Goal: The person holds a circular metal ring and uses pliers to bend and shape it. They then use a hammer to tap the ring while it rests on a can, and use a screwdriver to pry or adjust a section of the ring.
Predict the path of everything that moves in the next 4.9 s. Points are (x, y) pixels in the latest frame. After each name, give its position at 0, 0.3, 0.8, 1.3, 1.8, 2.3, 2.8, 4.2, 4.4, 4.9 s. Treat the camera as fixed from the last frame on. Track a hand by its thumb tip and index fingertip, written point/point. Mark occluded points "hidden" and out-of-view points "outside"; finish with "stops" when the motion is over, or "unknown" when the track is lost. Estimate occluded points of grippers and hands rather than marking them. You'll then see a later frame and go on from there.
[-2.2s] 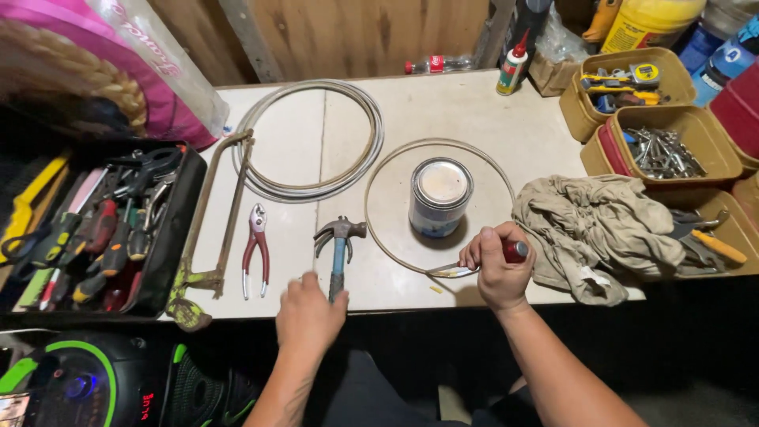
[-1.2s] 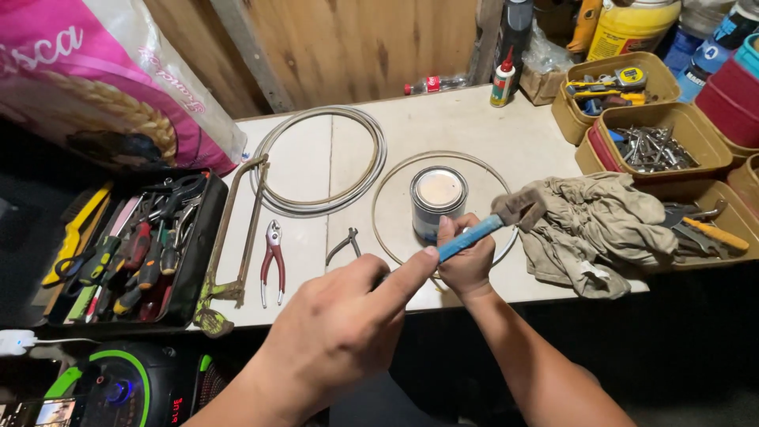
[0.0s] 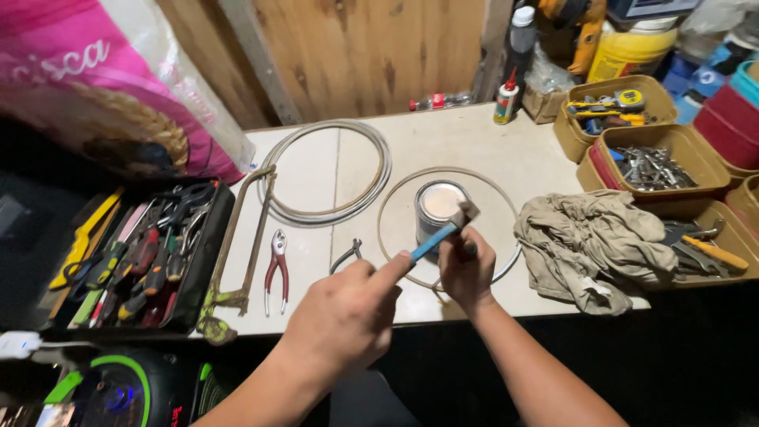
claw hammer with blue handle: (429, 243) (452, 239) (442, 243) (393, 266) (391, 288) (386, 288) (375, 285) (321, 271) (327, 273) (326, 279)
red-handled screwdriver: (466, 253) (465, 252) (464, 251) (464, 258) (464, 258) (477, 316) (470, 294) (473, 247) (480, 249) (487, 251)
single metal ring: (449, 228) (449, 228) (449, 228) (449, 228) (449, 228) (427, 206) (435, 211) (430, 221) stops
left hand: (390, 296)/(412, 251) (396, 300)/(411, 259) (391, 298)/(406, 258) (383, 299)/(383, 270) (380, 323)/(381, 296) (376, 324)/(376, 298) (372, 314)/(360, 291) (324, 298)/(313, 288) (333, 296)/(326, 286) (453, 324)/(456, 318)
right hand: (453, 238)/(460, 255) (447, 236)/(452, 246) (445, 235)/(450, 248) (442, 239)/(453, 260) (440, 240)/(450, 258) (460, 307)/(461, 317) (459, 284)/(455, 293) (456, 219)/(457, 249) (463, 218)/(465, 251) (470, 223)/(475, 252)

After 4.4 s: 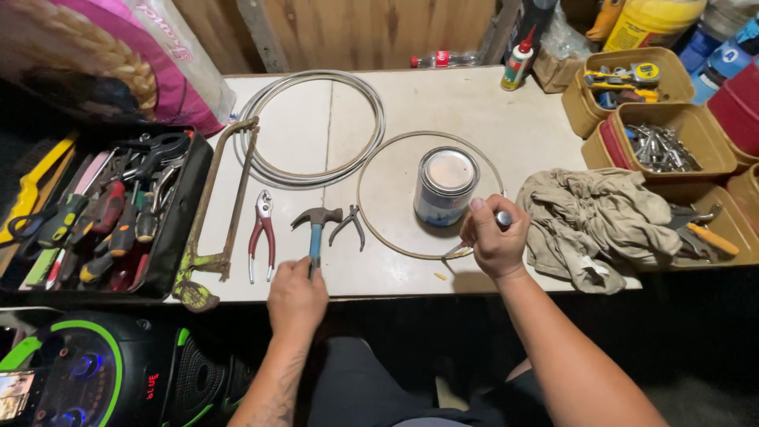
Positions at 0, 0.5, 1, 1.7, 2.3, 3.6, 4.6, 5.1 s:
red-handled screwdriver: (490, 230) (497, 232) (490, 233) (488, 232) (502, 239) (494, 238) (518, 238) (509, 241)
left hand: (321, 270)/(313, 259) (449, 304)/(452, 298) (423, 258)/(424, 255) stops
right hand: (474, 195)/(472, 231) (481, 202)/(484, 233) (487, 204)/(476, 217) (468, 209)/(476, 241) (495, 211)/(490, 238) (482, 214)/(487, 246) (521, 220)/(519, 240) (506, 224)/(507, 245)

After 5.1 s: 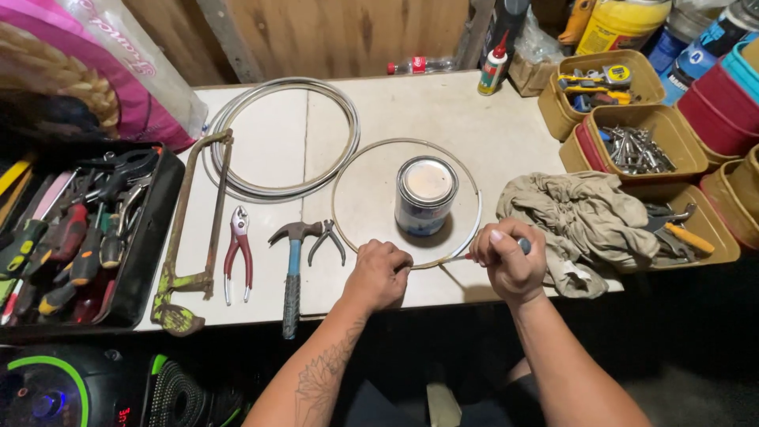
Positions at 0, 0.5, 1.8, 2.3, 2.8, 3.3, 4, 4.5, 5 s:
red-handled screwdriver: (496, 251) (482, 249) (506, 246) (496, 247) (489, 245) (489, 225) (519, 243) (484, 250) (484, 248)
right hand: (492, 234)/(494, 255) (462, 242)/(473, 263) (503, 231)/(505, 247) (490, 234)/(494, 250) (473, 237)/(480, 256) (475, 223)/(485, 235) (540, 234)/(535, 251) (492, 230)/(493, 249) (495, 227)/(496, 245)

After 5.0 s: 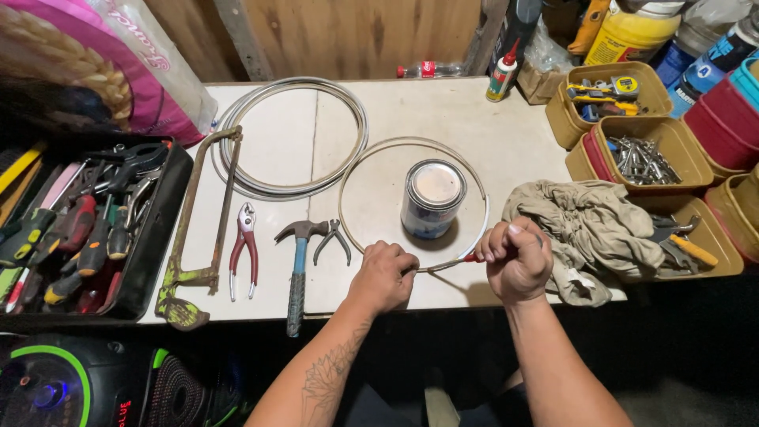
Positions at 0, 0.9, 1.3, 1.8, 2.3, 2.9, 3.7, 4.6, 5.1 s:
claw hammer with blue handle: (299, 268) (299, 268) (299, 268) (300, 261) (397, 229) (433, 204) (418, 217) (364, 265) (323, 255)
red-handled screwdriver: (498, 250) (486, 245) (487, 248) (461, 248) (444, 230) (447, 227) (440, 230) (445, 235) (451, 237)
left hand: (414, 275)/(416, 267) (413, 274)/(414, 269) (400, 266)/(399, 253) (311, 290)/(291, 282) (378, 299)/(382, 248) (397, 299)/(421, 256) (384, 295)/(403, 254) (366, 297)/(358, 268) (331, 287)/(314, 264)
right hand: (510, 229)/(510, 247) (486, 220)/(486, 239) (495, 214)/(492, 238) (433, 230)/(439, 246) (421, 215)/(433, 237) (422, 210)/(434, 232) (416, 215)/(429, 236) (434, 218)/(424, 230) (434, 209)/(428, 237)

